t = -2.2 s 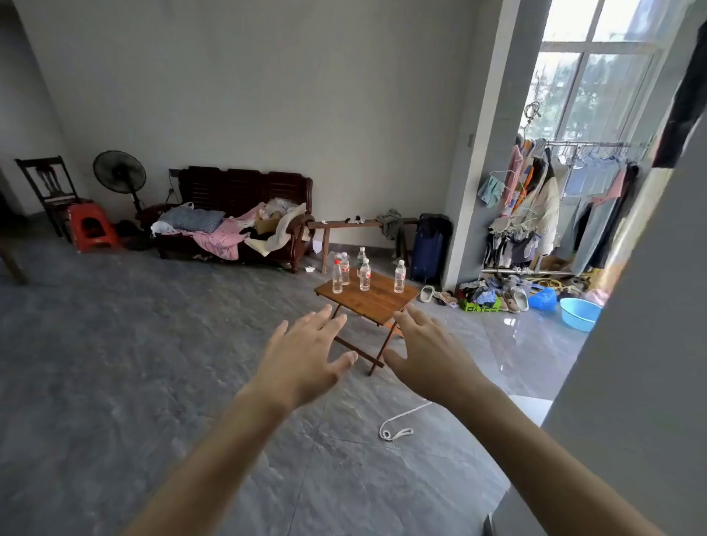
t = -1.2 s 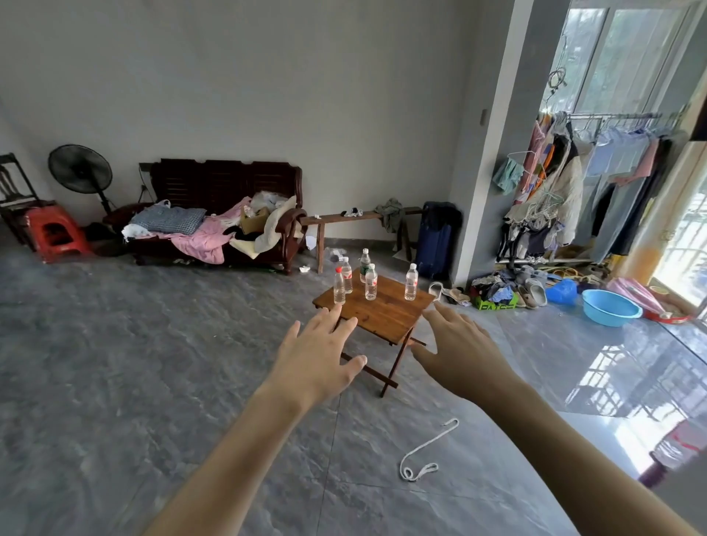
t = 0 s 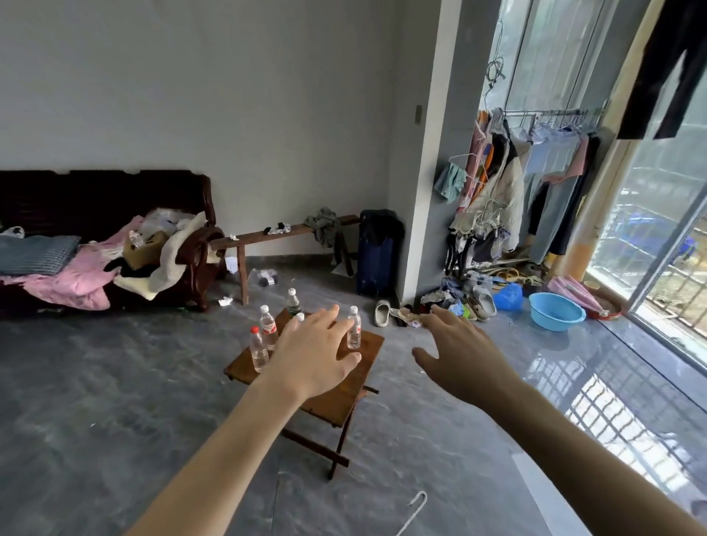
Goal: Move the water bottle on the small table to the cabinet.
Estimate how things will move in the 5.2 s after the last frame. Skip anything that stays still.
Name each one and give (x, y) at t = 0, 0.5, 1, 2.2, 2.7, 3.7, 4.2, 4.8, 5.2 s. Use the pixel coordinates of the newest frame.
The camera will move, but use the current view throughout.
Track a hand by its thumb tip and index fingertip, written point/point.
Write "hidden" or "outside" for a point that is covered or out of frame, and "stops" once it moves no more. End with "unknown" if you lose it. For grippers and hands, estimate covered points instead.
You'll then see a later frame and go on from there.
white-capped water bottle with red and white label: (353, 329) (353, 329) (353, 329) (353, 329) (353, 329) (356, 310) (372, 239) (445, 170) (505, 180)
left hand: (360, 349)/(354, 309) (351, 308)/(347, 283) (374, 276)/(367, 261) (356, 273)/(347, 264) (362, 306)/(345, 299) (364, 310)/(354, 303) (380, 240)/(370, 228) (451, 167)/(445, 160) (504, 175)/(509, 167)
right hand: (412, 348)/(420, 317) (392, 304)/(400, 282) (415, 254)/(416, 247) (387, 258)/(385, 253) (377, 290)/(374, 290) (365, 324)/(361, 331) (388, 258)/(377, 266) (460, 201)/(443, 208) (526, 216)/(498, 224)

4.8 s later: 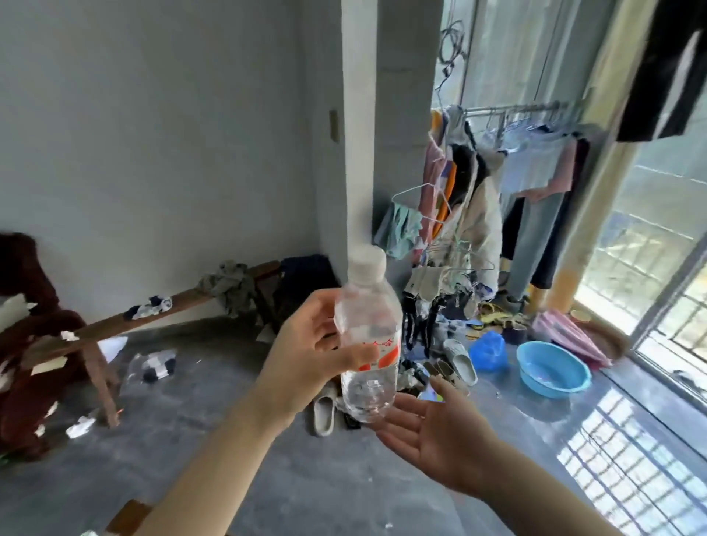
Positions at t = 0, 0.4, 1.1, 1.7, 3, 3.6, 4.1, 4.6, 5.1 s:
white-capped water bottle with red and white label: (368, 335) (597, 439) hidden hidden hidden hidden hidden hidden hidden
left hand: (383, 357)/(364, 301) (617, 476)/(596, 374) unknown
right hand: (423, 378)/(381, 404) (663, 535)/(557, 533) unknown

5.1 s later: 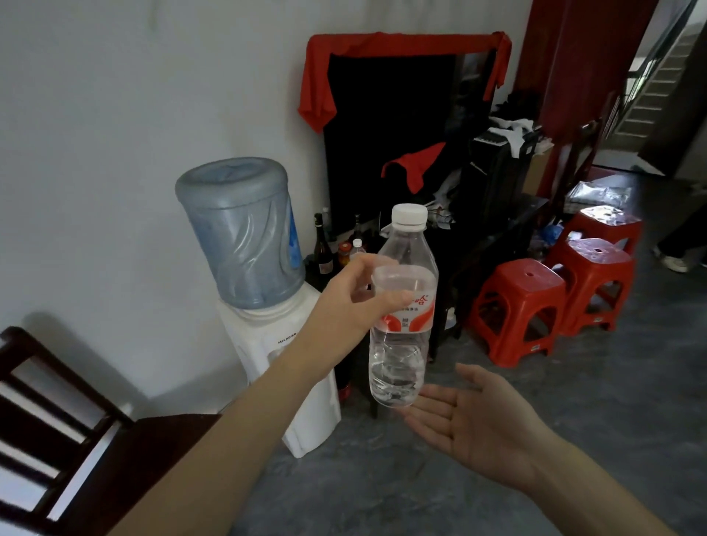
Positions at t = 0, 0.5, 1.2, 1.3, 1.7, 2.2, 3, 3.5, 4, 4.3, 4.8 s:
white-capped water bottle with red and white label: (402, 307) (412, 228) (395, 198) (395, 201) (405, 192) (400, 216) (383, 242) (387, 243) stops
left hand: (410, 294)/(399, 269) (417, 221)/(411, 210) (397, 198)/(392, 193) (397, 199)/(391, 196) (407, 196)/(397, 190) (405, 222)/(393, 215) (386, 249)/(378, 241) (392, 250)/(380, 243) (380, 222)/(370, 213) (374, 206)/(361, 195) (349, 212)/(322, 207)
right hand: (451, 365)/(405, 393) (441, 282)/(414, 302) (420, 243)/(406, 257) (419, 245)/(405, 259) (421, 236)/(412, 246) (409, 253)/(401, 261) (396, 261)/(390, 271) (397, 255)/(393, 265) (393, 213)/(388, 221) (383, 194)/(376, 195) (350, 215)/(335, 204)

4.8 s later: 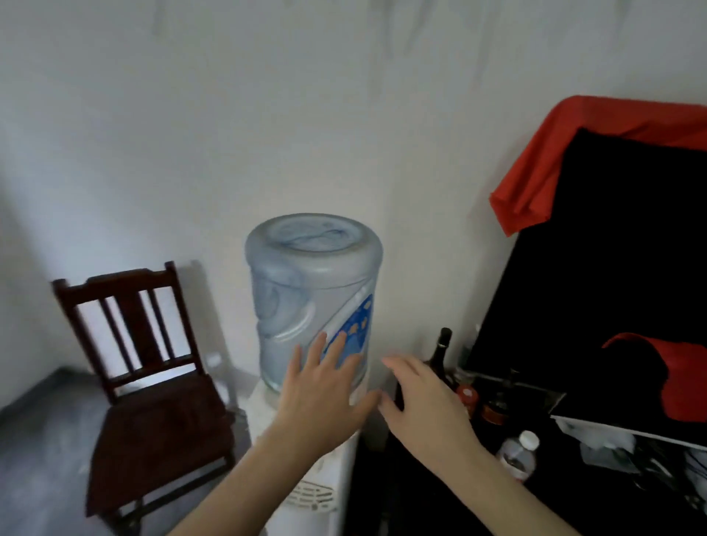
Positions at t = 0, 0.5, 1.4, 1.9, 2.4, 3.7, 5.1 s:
left hand: (379, 391)/(362, 348) (19, 503)/outside unknown
right hand: (376, 395)/(378, 358) (63, 480)/(58, 405) unknown

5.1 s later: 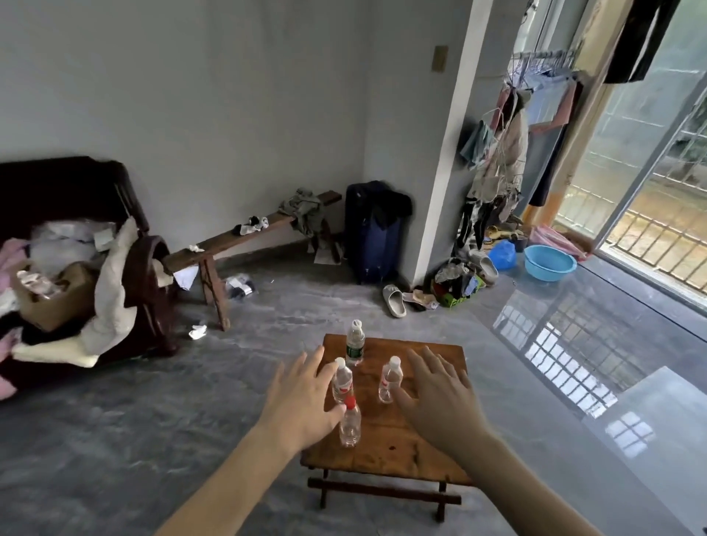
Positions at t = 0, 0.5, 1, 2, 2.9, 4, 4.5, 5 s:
red-capped clear water bottle: (350, 422) (350, 422) (350, 422) (372, 356) (503, 218) outside hidden hidden
left hand: (347, 400)/(337, 351) (357, 380)/(352, 348) (357, 431)/(346, 388) (385, 366)/(374, 338) (537, 220)/(513, 178) outside unknown
right hand: (392, 382)/(409, 346) (376, 369)/(385, 347) (362, 425)/(366, 413) (381, 381)/(368, 385) (499, 275)/(466, 289) outside/(705, 535) unknown

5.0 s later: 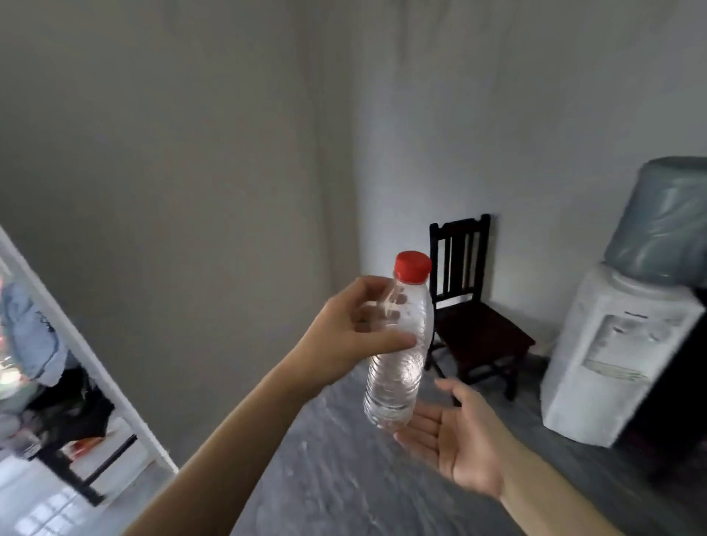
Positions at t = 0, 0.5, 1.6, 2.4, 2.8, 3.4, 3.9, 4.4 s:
red-capped clear water bottle: (399, 339) (499, 292) outside outside outside outside outside outside
left hand: (413, 340)/(397, 293) (511, 289)/(513, 258) outside outside outside outside outside outside
right hand: (426, 383)/(390, 411) (526, 352)/(484, 368) outside outside outside outside outside outside

